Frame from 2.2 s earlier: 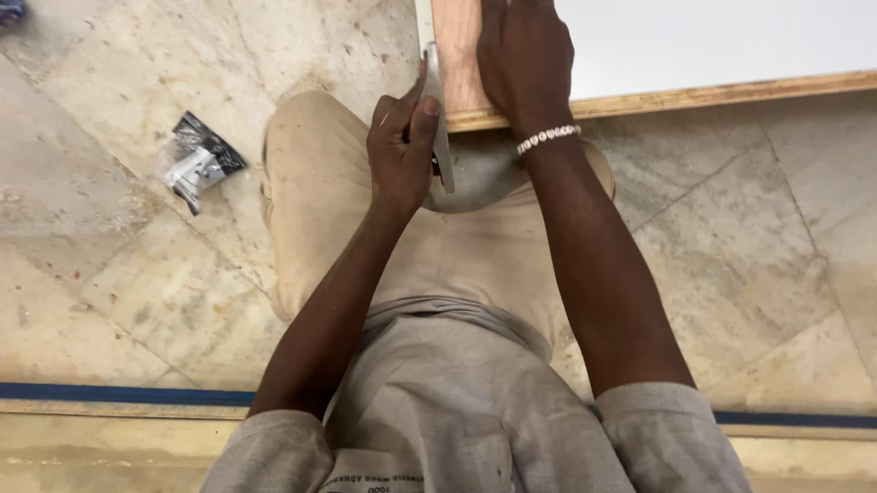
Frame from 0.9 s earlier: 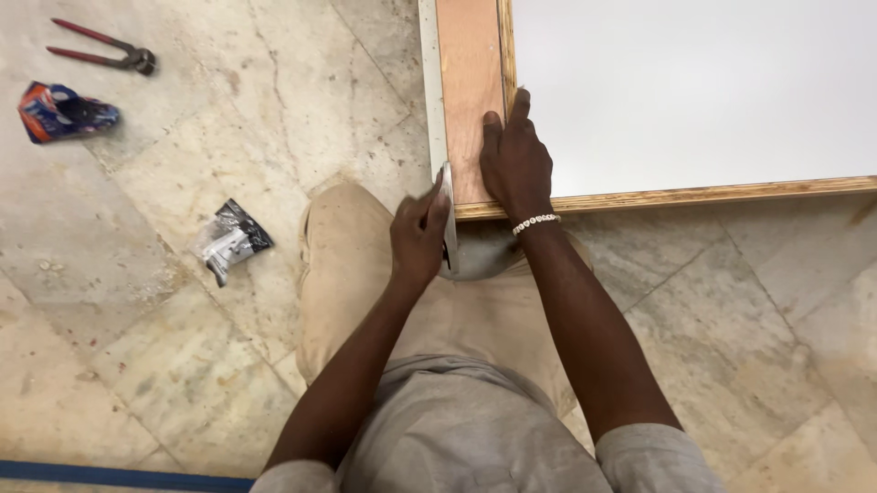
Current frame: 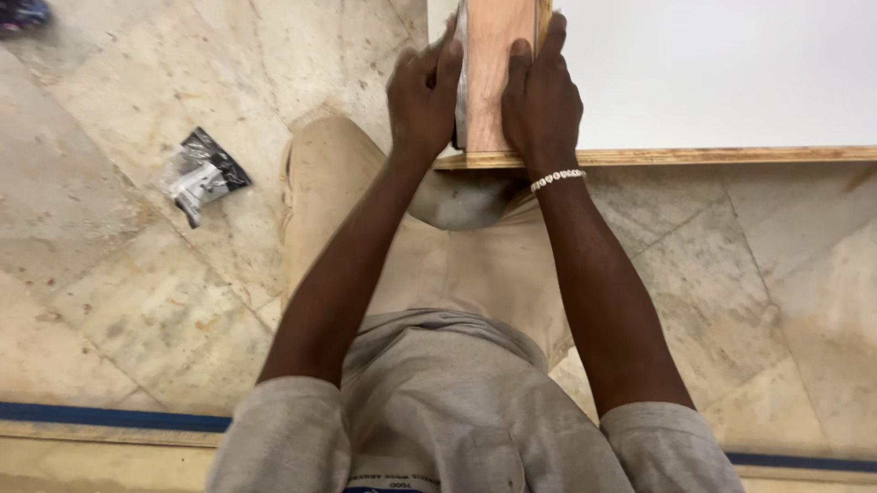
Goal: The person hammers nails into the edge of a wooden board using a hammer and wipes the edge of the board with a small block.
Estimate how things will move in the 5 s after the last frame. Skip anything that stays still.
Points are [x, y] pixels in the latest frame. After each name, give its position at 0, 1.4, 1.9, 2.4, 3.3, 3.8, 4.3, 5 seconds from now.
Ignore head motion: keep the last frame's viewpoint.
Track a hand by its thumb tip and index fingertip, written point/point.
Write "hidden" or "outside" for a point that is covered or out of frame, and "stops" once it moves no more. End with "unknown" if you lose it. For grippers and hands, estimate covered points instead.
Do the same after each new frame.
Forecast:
small metal hand plane: [459, 82] [455, 169] [458, 109] [464, 130] [452, 165] [451, 91] outside [443, 158]
left hand: [456, 74]/[454, 74] [447, 144]/[445, 131] [454, 94]/[449, 73] [457, 114]/[450, 81] [445, 148]/[439, 119] [447, 66]/[442, 66] outside [435, 148]/[432, 116]
right hand: [520, 46]/[560, 16] [517, 31]/[566, 1] [518, 35]/[560, 3] [517, 24]/outside [508, 35]/[550, 6] [499, 18]/outside [498, 19]/outside [494, 55]/[520, 23]

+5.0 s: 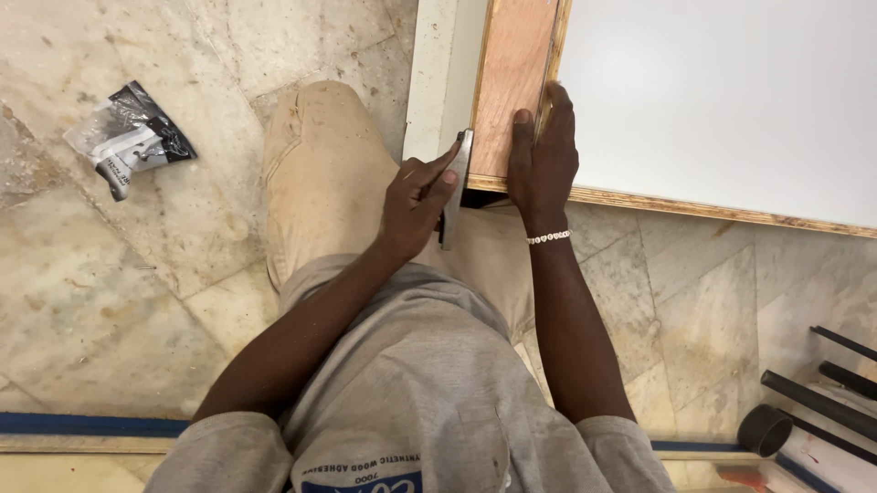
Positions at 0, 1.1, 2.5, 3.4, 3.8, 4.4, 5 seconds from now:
small metal hand plane: [455, 189] [461, 173] [460, 46] [473, 36] outside [352, 82] [405, 214]
left hand: [450, 179]/[452, 147] [460, 154]/[462, 126] [463, 22]/[454, 41] [480, 4]/[461, 27] outside [342, 36]/[358, 46] [404, 196]/[403, 199]
right hand: [525, 109]/[550, 83] [526, 107]/[555, 85] [542, 120]/[572, 101] [531, 116]/[575, 94] [509, 156]/[551, 129] [503, 141]/[514, 122] [464, 292]/[470, 233]

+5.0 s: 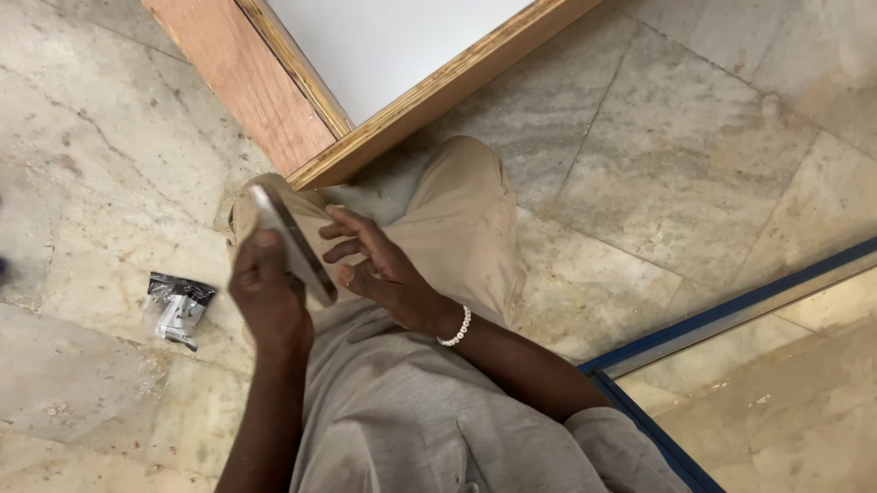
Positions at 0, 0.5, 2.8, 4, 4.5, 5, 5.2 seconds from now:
small metal hand plane: [292, 244] [330, 243] hidden hidden [316, 19] outside [328, 62]
left hand: [266, 235]/[283, 234] [311, 252]/[276, 226] outside outside outside unknown
right hand: [342, 275]/[332, 213] [326, 283]/[334, 217] outside outside outside/[332, 19] outside [332, 78]/[331, 55]

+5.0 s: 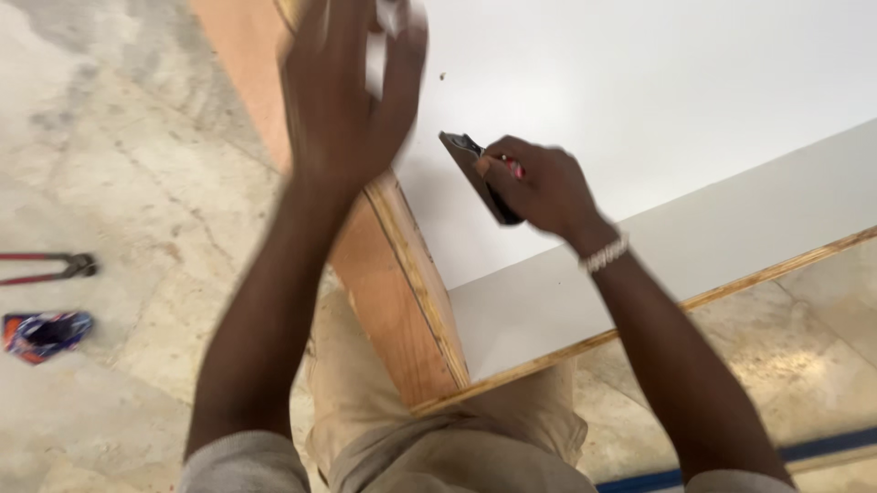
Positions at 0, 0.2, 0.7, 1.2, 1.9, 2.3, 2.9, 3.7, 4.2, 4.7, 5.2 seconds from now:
small metal hand plane: [482, 178] [447, 319] [374, 478] [380, 470] [358, 382] [350, 395] [354, 423] [363, 395] [389, 413] [393, 396] [370, 350]
right hand: [487, 175]/[491, 176] [449, 340]/[450, 307] outside outside/[384, 480] [451, 380]/[449, 357] [505, 345]/[501, 331] [441, 407]/[469, 403] [445, 401]/[471, 395] [408, 337]/[430, 308] [393, 330]/[426, 315] [393, 333]/[424, 319]

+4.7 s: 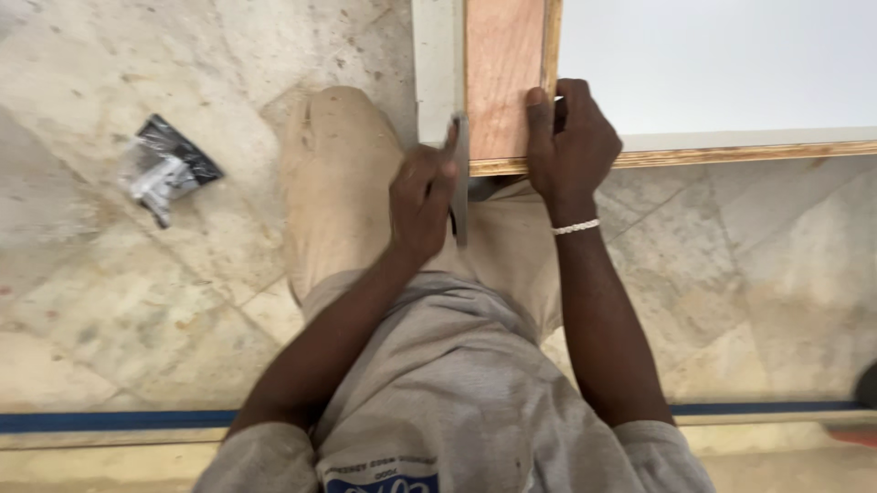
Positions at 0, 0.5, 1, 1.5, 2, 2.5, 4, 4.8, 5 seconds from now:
small metal hand plane: [460, 181] [458, 123] [456, 126] [466, 110] outside outside outside [481, 97] outside
left hand: [450, 157]/[452, 141] [445, 126]/[444, 107] [446, 104]/[445, 99] [455, 72]/[457, 38] outside outside outside [475, 42]/[461, 9] outside
right hand: [536, 85]/[551, 97] [532, 89]/[546, 102] [523, 81]/[546, 97] [557, 80]/[561, 91] [551, 78]/[559, 91] [556, 69]/[566, 83] [547, 47]/[569, 63] [550, 59]/[571, 66] [538, 63]/[562, 76]

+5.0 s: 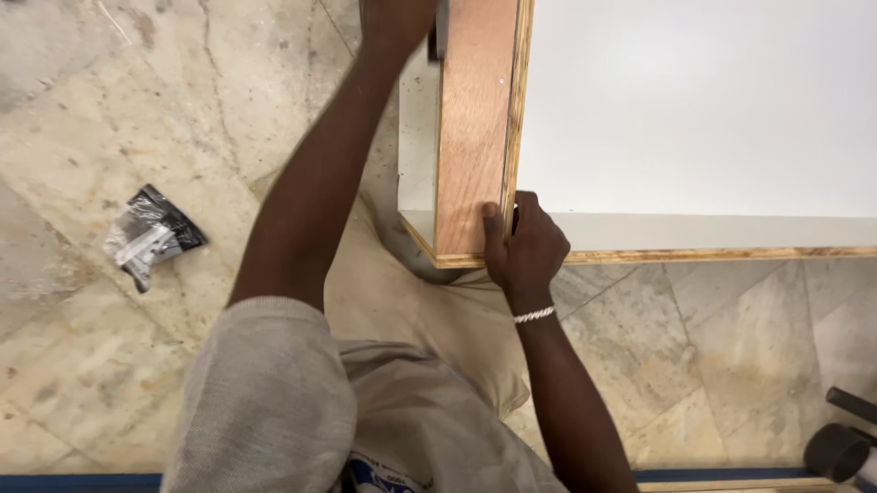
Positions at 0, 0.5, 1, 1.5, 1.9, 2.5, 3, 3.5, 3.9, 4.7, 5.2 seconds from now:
small metal hand plane: [438, 21] [393, 254] [377, 245] [374, 232] [391, 248] [414, 235] [411, 236] [430, 227] stops
left hand: [441, 29]/[423, 39] [387, 226]/[395, 210] [360, 218]/[376, 207] [356, 203]/[369, 185] [380, 228]/[388, 203] [407, 214]/[409, 189] [405, 217]/[403, 212] [426, 210]/[427, 188] [429, 208]/[428, 182] [425, 207]/[422, 181] [425, 203]/[422, 178]
right hand: [489, 202]/[511, 208] [491, 169]/[519, 153] [465, 36]/[476, 42] [454, 182]/[459, 169] [479, 197]/[490, 209] [460, 170]/[478, 184] [515, 182]/[490, 191] [582, 230]/[534, 256] [588, 249]/[539, 252] [585, 270]/[529, 318] [594, 277]/[531, 355]

